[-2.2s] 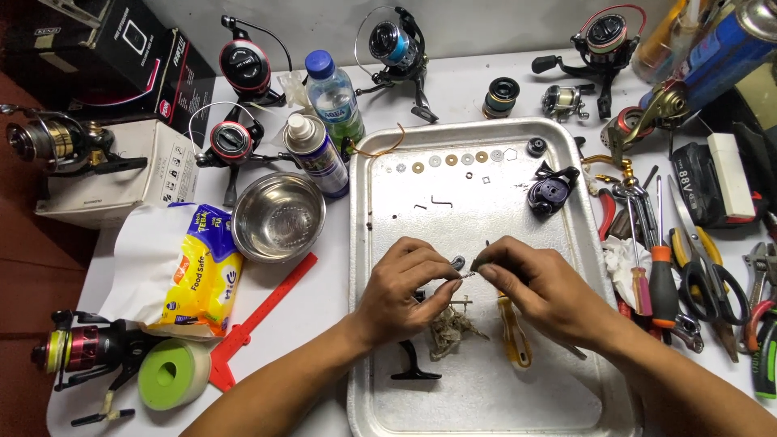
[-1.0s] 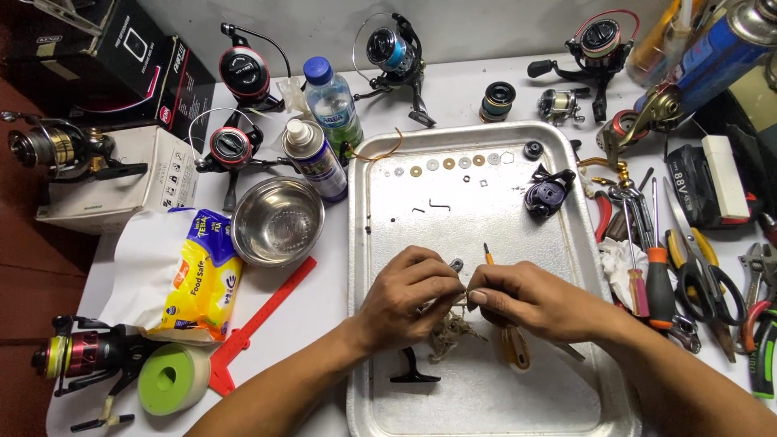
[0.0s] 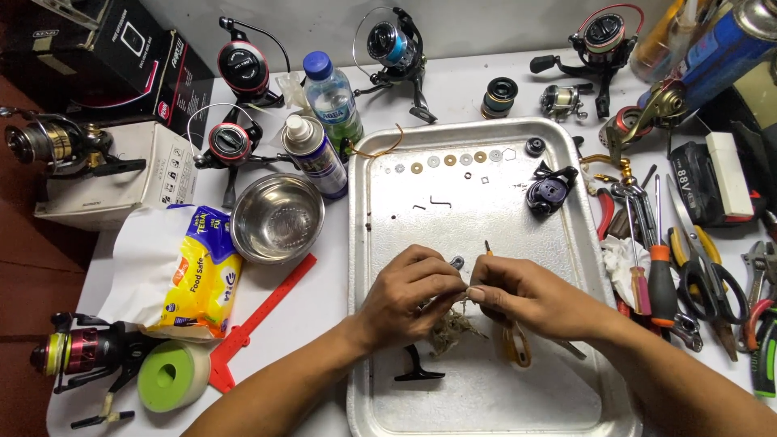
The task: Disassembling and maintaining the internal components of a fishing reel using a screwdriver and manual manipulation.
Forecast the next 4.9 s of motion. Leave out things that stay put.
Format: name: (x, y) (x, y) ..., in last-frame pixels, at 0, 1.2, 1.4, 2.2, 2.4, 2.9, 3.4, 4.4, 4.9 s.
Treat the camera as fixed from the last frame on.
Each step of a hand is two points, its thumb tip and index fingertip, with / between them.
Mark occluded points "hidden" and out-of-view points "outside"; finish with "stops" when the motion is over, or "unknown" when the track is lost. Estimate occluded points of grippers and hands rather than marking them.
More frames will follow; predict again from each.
small metal pin: (466, 290) (464, 288) (463, 287) (459, 281) (458, 274) (462, 286) (463, 279) (468, 291) (469, 286)
small dark piece of sandpaper: hidden hidden hidden (488, 277) (476, 267) (469, 278) (472, 273) (473, 285) (473, 291)
left hand: (462, 290)/(467, 289) (460, 290)/(460, 290) (457, 291)/(459, 288) (456, 286)/(453, 281) (451, 278)/(449, 271) (459, 290)/(458, 280) (454, 282)/(456, 279) (463, 291)/(467, 292) (461, 287)/(464, 288)
right hand: (473, 292)/(472, 303) (471, 288)/(469, 297) (468, 288)/(464, 294) (467, 284)/(459, 281) (479, 266)/(460, 266) (469, 287)/(462, 288) (472, 283)/(468, 285) (471, 293)/(475, 310) (476, 286)/(471, 301)

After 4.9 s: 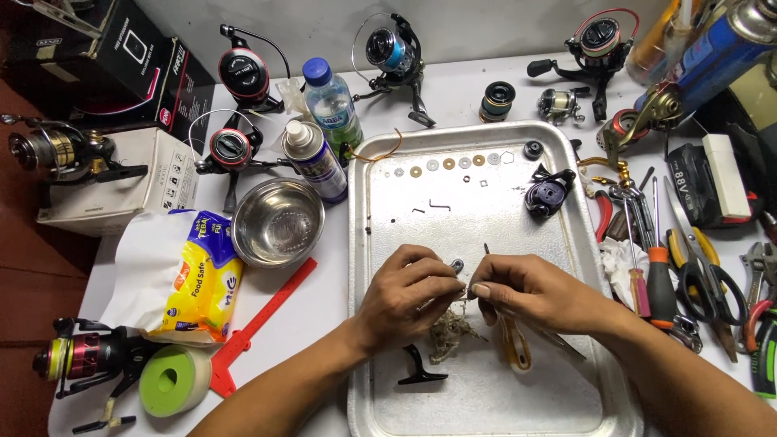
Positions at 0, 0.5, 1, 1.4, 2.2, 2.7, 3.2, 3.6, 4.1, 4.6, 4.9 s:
small dark piece of sandpaper: (472, 293) hidden hidden hidden hidden (479, 267) hidden hidden hidden hidden hidden
right hand: (475, 287)/(470, 303) (474, 296)/(475, 305) (471, 308)/(477, 313) (472, 300)/(474, 305) (472, 303)/(474, 306) (483, 272)/(476, 277) (475, 290)/(465, 295) (472, 291)/(465, 304) (473, 292)/(468, 301) stops

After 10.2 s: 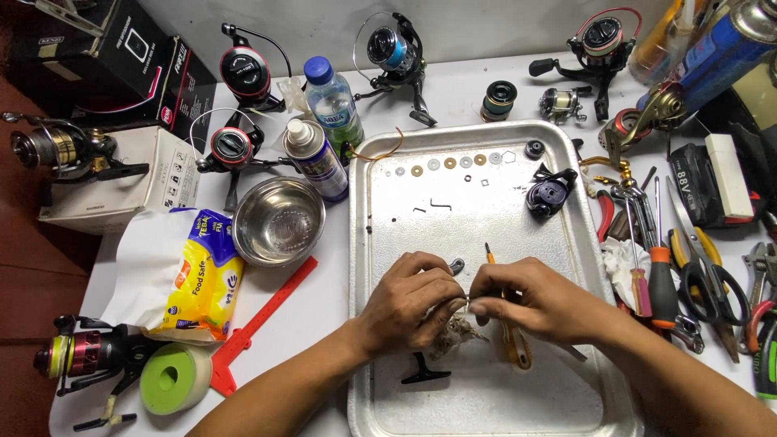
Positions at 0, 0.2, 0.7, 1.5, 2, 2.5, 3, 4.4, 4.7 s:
small dark piece of sandpaper: hidden hidden hidden hidden (477, 271) (476, 287) (475, 304) hidden hidden
right hand: (471, 303)/(470, 308) (473, 296)/(472, 308) (470, 305)/(469, 310) (471, 302)/(469, 309) (488, 268)/(470, 274) (472, 297)/(463, 306) (474, 304)/(471, 316) (474, 298)/(474, 307) (471, 298)/(474, 308)

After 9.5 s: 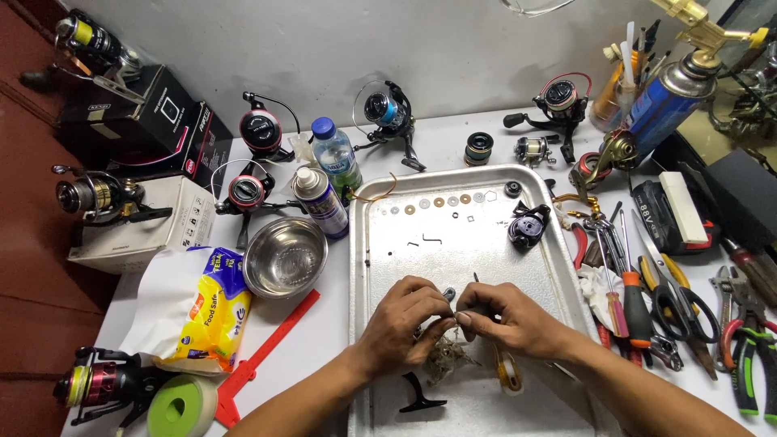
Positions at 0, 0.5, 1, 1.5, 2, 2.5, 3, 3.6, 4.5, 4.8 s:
small metal pin: (454, 314) (454, 313) (457, 314) (453, 313) (454, 311) (455, 317) (448, 298) (453, 312) (454, 306) (454, 312)
small dark piece of sandpaper: (475, 310) (471, 313) (477, 310) (471, 311) (469, 303) (467, 295) (465, 287) (465, 292) (466, 300) hidden
left hand: (454, 323)/(450, 315) (451, 320)/(449, 312) (455, 319)/(453, 313) (453, 322)/(451, 312) (449, 318)/(447, 309) (456, 320)/(451, 312) (442, 304)/(440, 299) (453, 316)/(450, 311) (445, 309)/(447, 307) (448, 311)/(450, 312)
right hand: (459, 322)/(459, 326) (459, 317)/(462, 327) (459, 320)/(464, 324) (456, 320)/(462, 330) (457, 314)/(462, 331) (459, 321)/(469, 333) (472, 294)/(452, 288) (457, 318)/(468, 328) (464, 307)/(459, 301) (458, 311)/(453, 322)

